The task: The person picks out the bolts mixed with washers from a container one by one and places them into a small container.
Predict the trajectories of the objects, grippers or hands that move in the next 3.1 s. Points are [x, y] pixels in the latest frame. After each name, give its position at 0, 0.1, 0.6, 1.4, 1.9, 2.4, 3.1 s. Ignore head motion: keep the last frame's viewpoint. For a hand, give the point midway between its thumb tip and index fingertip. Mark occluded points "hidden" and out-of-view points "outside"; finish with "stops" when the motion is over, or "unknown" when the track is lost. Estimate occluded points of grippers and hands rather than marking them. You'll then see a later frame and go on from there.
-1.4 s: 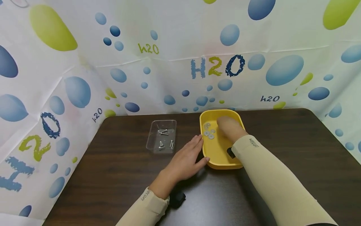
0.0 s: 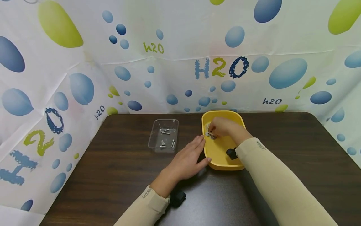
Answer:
small silver bolt: [210, 134] [209, 131] [207, 126] [206, 112] [190, 108] [173, 117] [160, 137]
right hand: [207, 134] [206, 133] [203, 127] [201, 112] [185, 109] [166, 117] [156, 138]

